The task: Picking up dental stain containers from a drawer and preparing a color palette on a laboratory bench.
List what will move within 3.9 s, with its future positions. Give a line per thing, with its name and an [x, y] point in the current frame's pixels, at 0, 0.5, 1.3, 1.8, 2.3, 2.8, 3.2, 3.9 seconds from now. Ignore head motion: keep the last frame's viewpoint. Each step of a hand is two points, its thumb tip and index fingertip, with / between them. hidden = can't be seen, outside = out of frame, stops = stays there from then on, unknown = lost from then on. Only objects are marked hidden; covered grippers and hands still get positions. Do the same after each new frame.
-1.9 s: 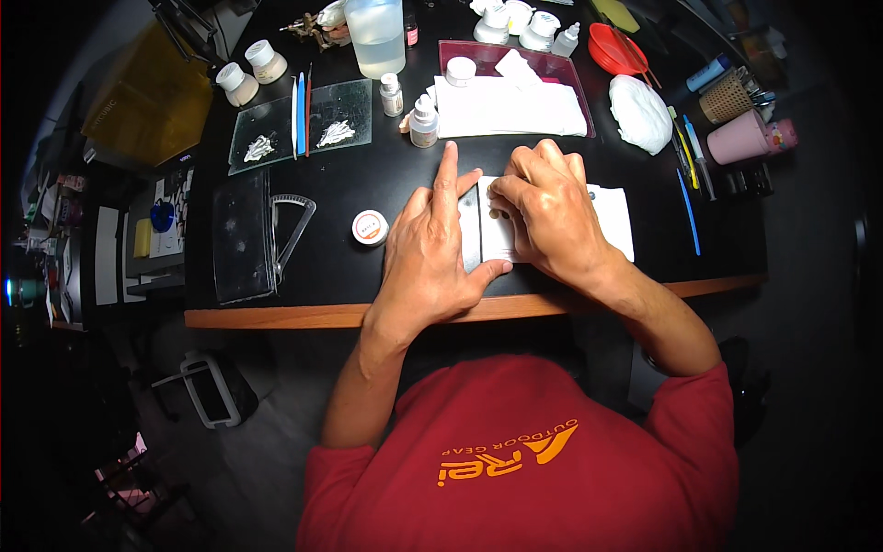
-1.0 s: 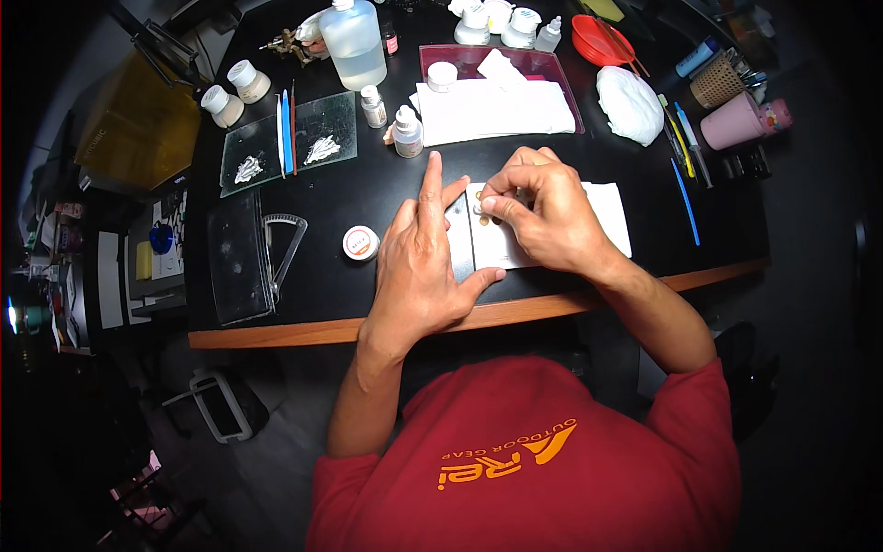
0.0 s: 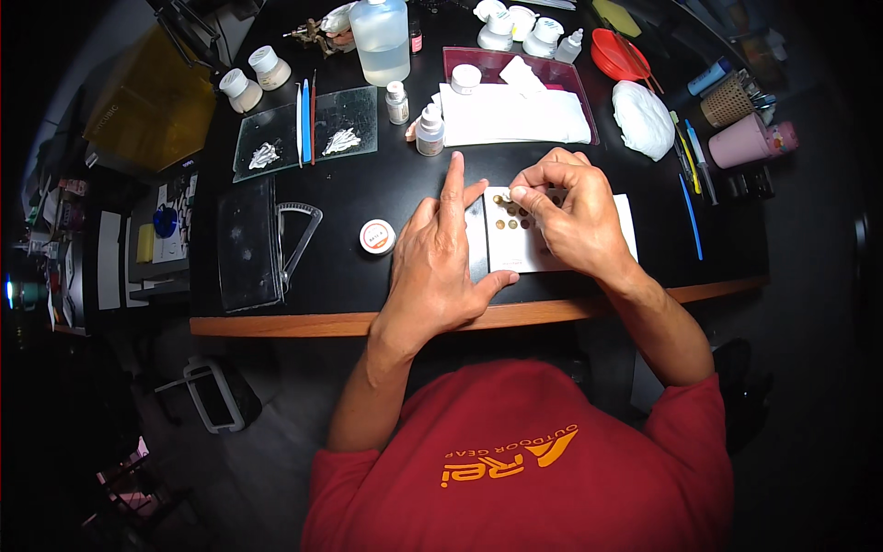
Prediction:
small white tissue wad: [506, 195] [503, 213] [499, 200] [526, 190] [494, 213] [594, 227] [580, 237] [565, 234]
right hand: [516, 189]/[518, 190] [511, 209]/[511, 206] [514, 198]/[513, 190] [537, 192]/[535, 188] [513, 204]/[508, 194] [601, 230]/[604, 222] [587, 239]/[590, 235] [574, 237]/[576, 235]

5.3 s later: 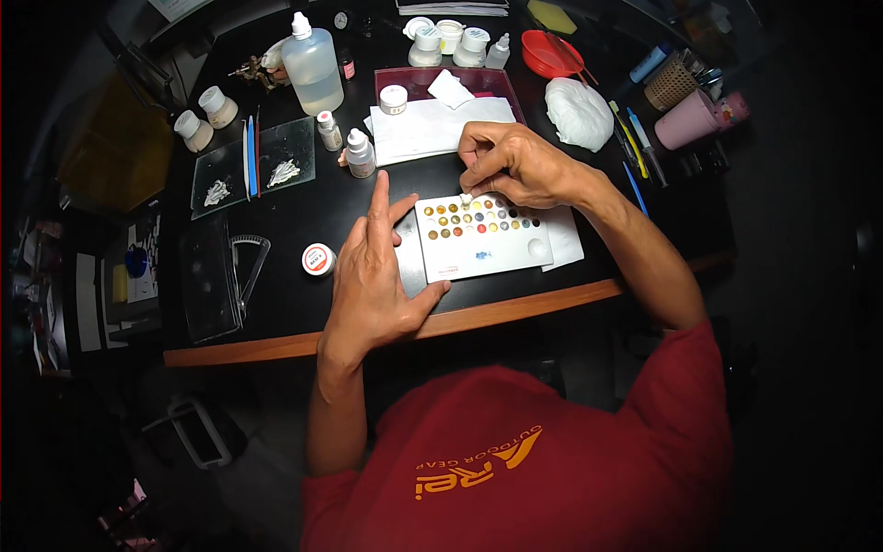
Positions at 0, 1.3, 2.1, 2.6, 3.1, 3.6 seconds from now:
small white tissue wad: [465, 199] [539, 225] [543, 265] [538, 261] [478, 272] [425, 284]
left hand: [441, 282]/[384, 166] [437, 277]/[382, 167] [437, 279]/[383, 168] [437, 280]/[384, 170] [427, 288]/[389, 172] [400, 284]/[386, 172]
right hand: [479, 188]/[465, 188] [550, 225]/[548, 218] [554, 260]/[553, 253] [546, 264]/[549, 258] [486, 278]/[489, 271] [443, 292]/[445, 285]

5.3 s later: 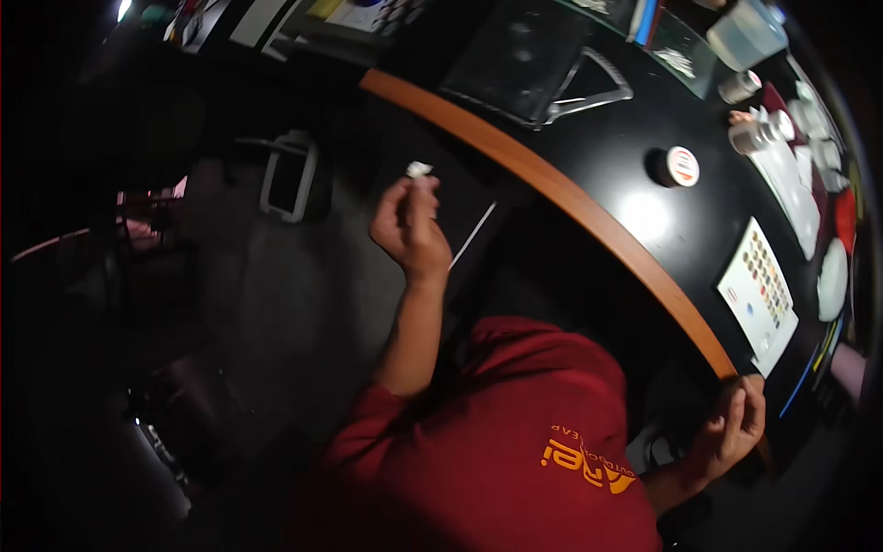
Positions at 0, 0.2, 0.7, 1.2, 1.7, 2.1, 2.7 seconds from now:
small white tissue wad: [418, 170] [298, 213] hidden hidden hidden hidden hidden
thin blue brush: [802, 379] [802, 379] [802, 379] [802, 379] [802, 379] [802, 379] [815, 359]
left hand: [428, 201]/[426, 193] [299, 208]/[301, 208] [322, 209]/[323, 204] [514, 254]/[511, 235] [580, 265]/[579, 243] [576, 259]/[583, 241] [612, 273]/[617, 238]
right hand: [728, 379]/[730, 365] [752, 371]/[755, 357] [749, 369]/[754, 359] [772, 350]/[766, 352] [765, 356]/[766, 346] [770, 351]/[775, 348] [798, 370]/[801, 368]

